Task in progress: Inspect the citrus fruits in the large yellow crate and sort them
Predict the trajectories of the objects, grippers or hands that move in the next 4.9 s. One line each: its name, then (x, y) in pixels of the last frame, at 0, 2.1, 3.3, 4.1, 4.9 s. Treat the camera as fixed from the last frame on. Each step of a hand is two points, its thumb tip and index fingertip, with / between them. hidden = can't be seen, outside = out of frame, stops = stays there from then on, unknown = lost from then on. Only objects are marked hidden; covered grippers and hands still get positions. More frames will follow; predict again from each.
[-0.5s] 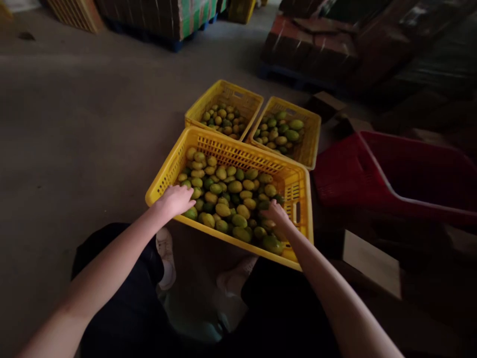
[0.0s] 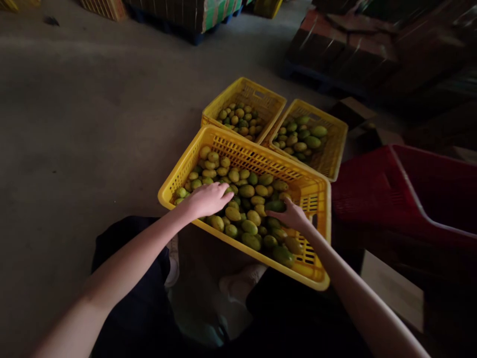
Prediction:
bumpy green citrus fruit: hidden (250, 198) (240, 202) (229, 190) (233, 183)
large bumpy yellow citrus fruit: hidden (375, 221) (291, 222) (288, 200) (282, 196)
left hand: (233, 195)/(230, 194) (258, 171)/(272, 184) (237, 187)/(243, 189) (224, 176)/(234, 174) (228, 175)/(238, 170)
right hand: (266, 212)/(277, 203) (399, 232)/(357, 203) (310, 203)/(298, 206) (307, 193)/(298, 188) (300, 185)/(291, 183)

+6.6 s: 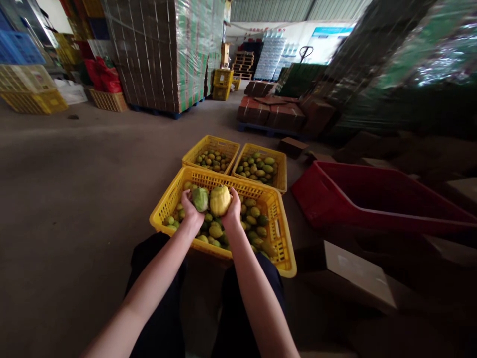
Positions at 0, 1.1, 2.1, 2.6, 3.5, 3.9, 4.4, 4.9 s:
bumpy green citrus fruit: (200, 199) (197, 196) (198, 197) (196, 197) (202, 199) (204, 204) (203, 199) (210, 198)
left hand: (188, 190)/(193, 189) (188, 189)/(194, 186) (191, 193)/(193, 186) (189, 191)/(193, 186) (197, 184)/(203, 189) (196, 191)/(200, 193) (195, 183)/(203, 189) (203, 185)/(211, 198)

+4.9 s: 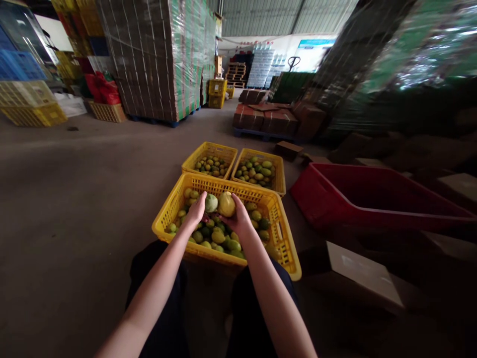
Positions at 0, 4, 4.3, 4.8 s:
left hand: (204, 191)/(212, 203) (198, 232)/(196, 228) (198, 223)/(195, 221) (204, 213)/(199, 193)
right hand: (231, 194)/(223, 198) (250, 222)/(253, 216) unknown

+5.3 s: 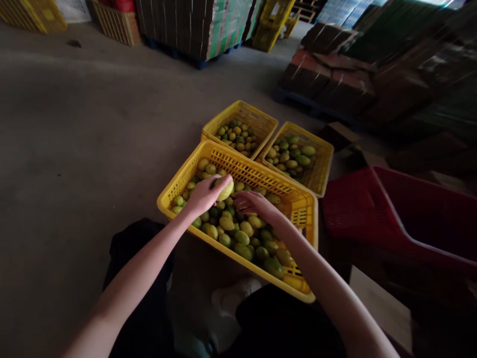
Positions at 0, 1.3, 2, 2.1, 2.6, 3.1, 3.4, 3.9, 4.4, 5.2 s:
small yellow-green citrus fruit: (225, 189) (218, 172) (263, 217) (264, 218) (251, 212) (261, 211) (266, 217) (266, 210) (250, 210) (243, 210)
large yellow-green citrus fruit: hidden (279, 193) (294, 228) (293, 229) (285, 238) (305, 233) (304, 233) (300, 231) (278, 231) (274, 229)
left hand: (231, 175)/(230, 186) (226, 168)/(223, 169) (274, 236)/(271, 206) (274, 237)/(271, 206) (252, 193)/(258, 206) (269, 231)/(262, 199) (265, 234)/(265, 203) (259, 209)/(255, 198) (245, 200)/(249, 203) (243, 189)/(251, 208)
right hand: (239, 194)/(233, 199) (270, 202)/(285, 192) (274, 238)/(301, 214) (274, 239)/(302, 214) (311, 233)/(274, 224) (286, 238)/(317, 222) (289, 245)/(315, 226) (314, 240)/(300, 227) (295, 221)/(277, 220) (290, 221)/(280, 221)

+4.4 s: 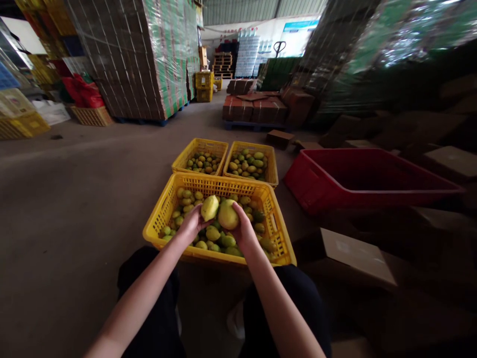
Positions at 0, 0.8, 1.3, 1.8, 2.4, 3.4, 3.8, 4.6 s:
small yellow-green citrus fruit: (210, 208) (204, 209) (203, 211) (203, 218) (207, 209) (200, 203) (206, 199) (211, 202)
large yellow-green citrus fruit: (229, 214) (229, 215) (231, 219) (223, 223) (230, 210) (229, 209) (233, 207) (236, 206)
left hand: (204, 202)/(208, 203) (199, 194)/(209, 205) (201, 196)/(208, 204) (196, 199)/(207, 211) (201, 196)/(209, 199) (193, 195)/(203, 203) (205, 196)/(203, 192) (207, 204)/(204, 200)
right hand: (233, 201)/(228, 208) (236, 205)/(230, 207) (241, 200)/(233, 208) (233, 208)/(223, 212) (235, 200)/(232, 200) (235, 200)/(225, 203) (229, 201)/(238, 197) (230, 218)/(241, 198)

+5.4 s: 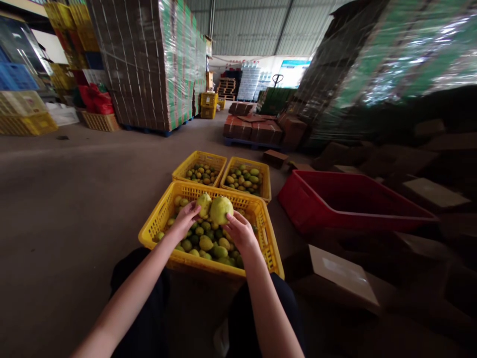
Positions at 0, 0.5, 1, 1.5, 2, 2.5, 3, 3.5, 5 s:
small yellow-green citrus fruit: (203, 205) (209, 207) (207, 211) (209, 212) (207, 213) (207, 211) (208, 207) (200, 214) hidden
large yellow-green citrus fruit: (221, 211) (227, 212) (228, 215) (230, 217) (226, 217) (227, 212) (228, 212) (225, 219) (268, 234)
left hand: (203, 206)/(200, 204) (205, 208)/(205, 204) (209, 218)/(209, 207) (205, 207)/(210, 211) (209, 212)/(213, 213) (212, 222)/(207, 204) (204, 210)/(204, 204) (201, 203)/(208, 206) unknown
right hand: (226, 213)/(227, 210) (228, 210)/(229, 208) (225, 210)/(227, 212) (236, 206)/(228, 212) (222, 213)/(225, 210) (218, 219)/(231, 203) (232, 211)/(232, 206) (232, 204)/(221, 210) (277, 227)/(270, 224)

